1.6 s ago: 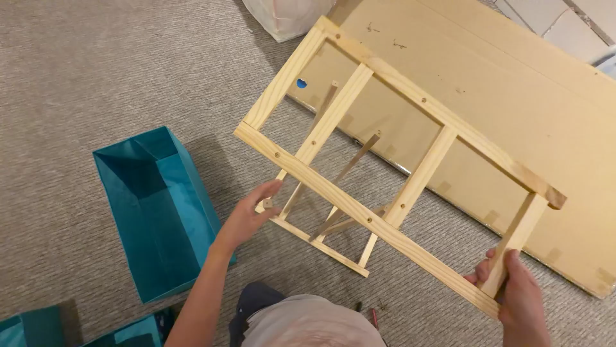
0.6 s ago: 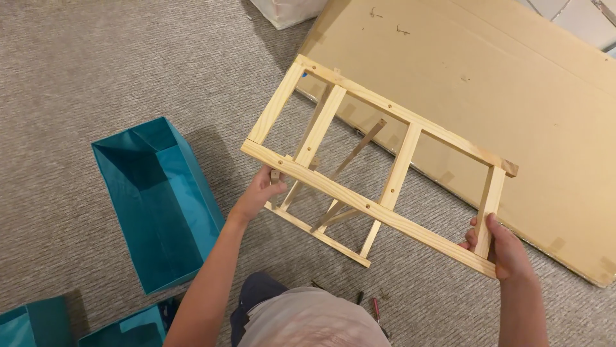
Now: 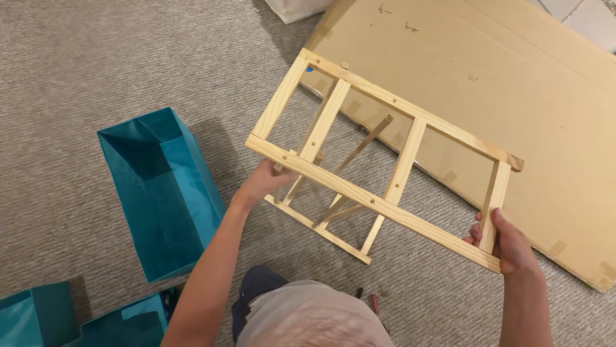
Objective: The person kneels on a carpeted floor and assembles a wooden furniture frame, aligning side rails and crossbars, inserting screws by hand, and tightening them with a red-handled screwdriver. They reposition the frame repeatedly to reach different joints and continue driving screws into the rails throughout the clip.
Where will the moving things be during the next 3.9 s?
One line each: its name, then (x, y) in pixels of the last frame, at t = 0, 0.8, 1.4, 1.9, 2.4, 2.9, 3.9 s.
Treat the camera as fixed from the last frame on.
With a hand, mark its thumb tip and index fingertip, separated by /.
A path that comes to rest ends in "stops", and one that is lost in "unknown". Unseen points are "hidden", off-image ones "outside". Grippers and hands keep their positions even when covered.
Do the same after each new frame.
wooden ladder-shaped side frame: (404, 162) (399, 165) (398, 166) (392, 171) (388, 167) (367, 162) (381, 173)
wooden frame with upright rods: (329, 212) (333, 210) (354, 203) (359, 194) (360, 183) (354, 196) (372, 212)
left hand: (296, 177)/(295, 163) (278, 155)/(290, 165) (277, 155)/(289, 162) (272, 157)/(285, 163) (265, 153)/(278, 157) (250, 156)/(264, 160) (273, 163)/(276, 156)
right hand: (498, 209)/(478, 218) (492, 211)/(471, 219) (506, 228)/(476, 227) (387, 259)/(376, 266) (355, 292)/(348, 301) (349, 305)/(349, 312) (382, 285)/(384, 284)

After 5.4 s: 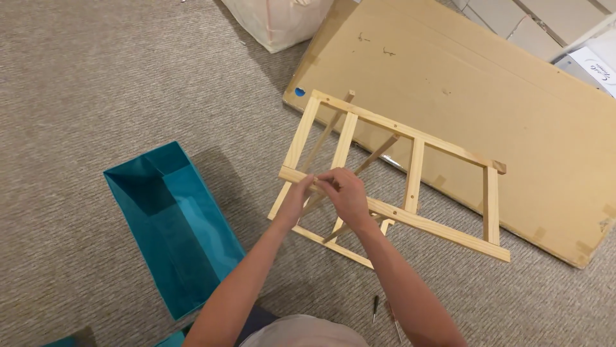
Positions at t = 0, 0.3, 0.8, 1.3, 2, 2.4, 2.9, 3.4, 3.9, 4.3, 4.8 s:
left hand: (307, 176)/(319, 181) (307, 178)/(320, 179) (307, 177)/(321, 176) (307, 176)/(322, 178) (313, 183)/(320, 172) (330, 198)/(328, 188) (322, 192)/(321, 180) (322, 192)/(323, 183) (283, 164)/(278, 159) (313, 147)/(295, 148) (311, 152)/(295, 155)
right hand: (319, 182)/(321, 177) (321, 182)/(322, 177) (315, 183)/(315, 180) (319, 183)/(318, 178) (319, 189)/(318, 179) (321, 191)/(317, 177) (322, 194)/(318, 181) (319, 196)/(317, 183) (323, 194)/(320, 183) (324, 191)/(318, 176) (363, 259)/(365, 251)

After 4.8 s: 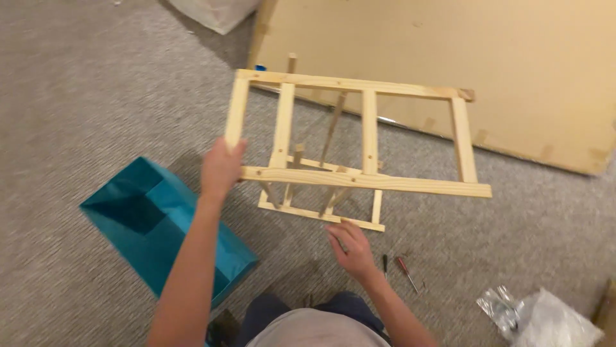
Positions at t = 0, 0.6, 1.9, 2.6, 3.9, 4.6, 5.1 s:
wooden ladder-shaped side frame: (369, 133) (345, 138) (366, 136) (361, 125) (366, 134) stops
red-handled screwdriver: (405, 269) (401, 271) (323, 140) (266, 134) (255, 154) (256, 158) (259, 157)
left hand: (244, 141)/(231, 149) (225, 141)/(216, 150) (246, 142)/(235, 146) (243, 142)/(231, 150) (244, 144)/(230, 120) stops
right hand: (330, 237)/(329, 228) (393, 274)/(393, 273) (313, 152)/(315, 117) (255, 138)/(239, 111) (242, 162)/(260, 144) (254, 163)/(247, 148) (252, 161)/(262, 142)

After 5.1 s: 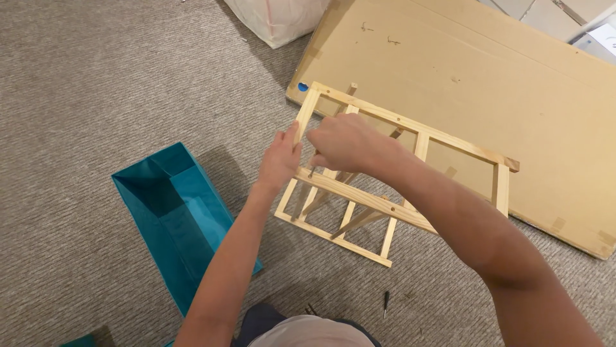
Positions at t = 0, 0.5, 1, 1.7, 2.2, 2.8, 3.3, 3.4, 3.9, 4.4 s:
left hand: (300, 146)/(294, 122) (291, 160)/(307, 162) (301, 166)/(312, 168) (299, 163)/(312, 171) (297, 165)/(308, 163) (297, 167)/(308, 164) (300, 165)/(308, 177) stops
right hand: (317, 164)/(331, 150) (314, 158)/(326, 151) (316, 157)/(316, 151) (316, 156)/(321, 155) (315, 153)/(309, 144) (314, 156)/(324, 151) (326, 155)/(332, 150) (328, 157)/(332, 152) (314, 153)/(323, 144) (327, 166)/(324, 160)

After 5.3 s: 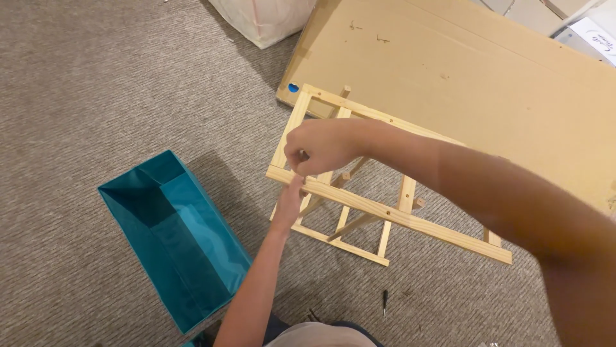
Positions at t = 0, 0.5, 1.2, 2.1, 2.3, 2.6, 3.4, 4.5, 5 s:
wooden ladder-shaped side frame: (410, 173) (411, 174) (413, 176) (413, 177) (414, 177) (412, 174) (403, 184) (419, 186) (419, 186)
wooden frame with upright rods: (343, 218) (344, 219) (344, 219) (342, 220) (343, 219) (344, 216) (364, 220) (369, 223) (369, 223)
red-handled screwdriver: (303, 157) (315, 155) hidden hidden (313, 181) (362, 167) (395, 322) hidden hidden
left hand: (299, 176)/(311, 183) (296, 176)/(307, 176) (299, 176)/(310, 178) (301, 175)/(313, 180) (300, 175)/(313, 179) (298, 173)/(313, 181) (267, 187)/(286, 188) (308, 243)/(296, 227) (338, 234)/(335, 226)
right hand: (304, 173)/(308, 167) (299, 145)/(322, 165) (311, 139)/(312, 167) (326, 148)/(318, 171) (324, 143)/(319, 168) (359, 146)/(355, 167) (389, 319)/(391, 320) (395, 281)/(398, 289) unknown

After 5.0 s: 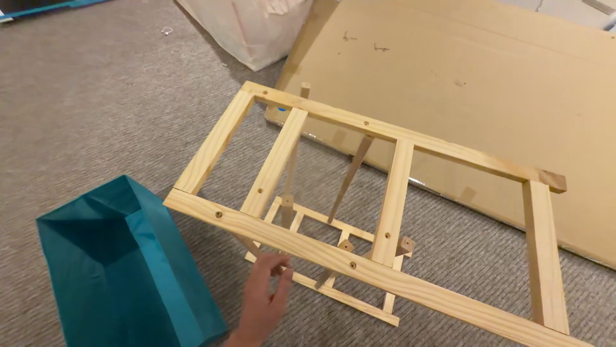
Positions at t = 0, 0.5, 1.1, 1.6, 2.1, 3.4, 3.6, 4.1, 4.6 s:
wooden ladder-shaped side frame: (393, 202) (393, 202) (393, 202) (393, 202) (368, 212) (371, 220) (371, 223) (387, 223) (388, 222)
wooden frame with upright rods: (332, 258) (332, 258) (332, 258) (305, 228) (287, 225) (278, 212) stops
red-handled screwdriver: hidden hidden outside (402, 115) (289, 85) (277, 106) stops
left hand: (288, 272)/(286, 261) (195, 262)/(199, 265) (166, 136)/(167, 136) (279, 146)/(290, 120) (292, 116)/(303, 111) (243, 110)/(260, 112) (257, 118)/(275, 123) (247, 100)/(273, 122) (249, 103)/(276, 124)

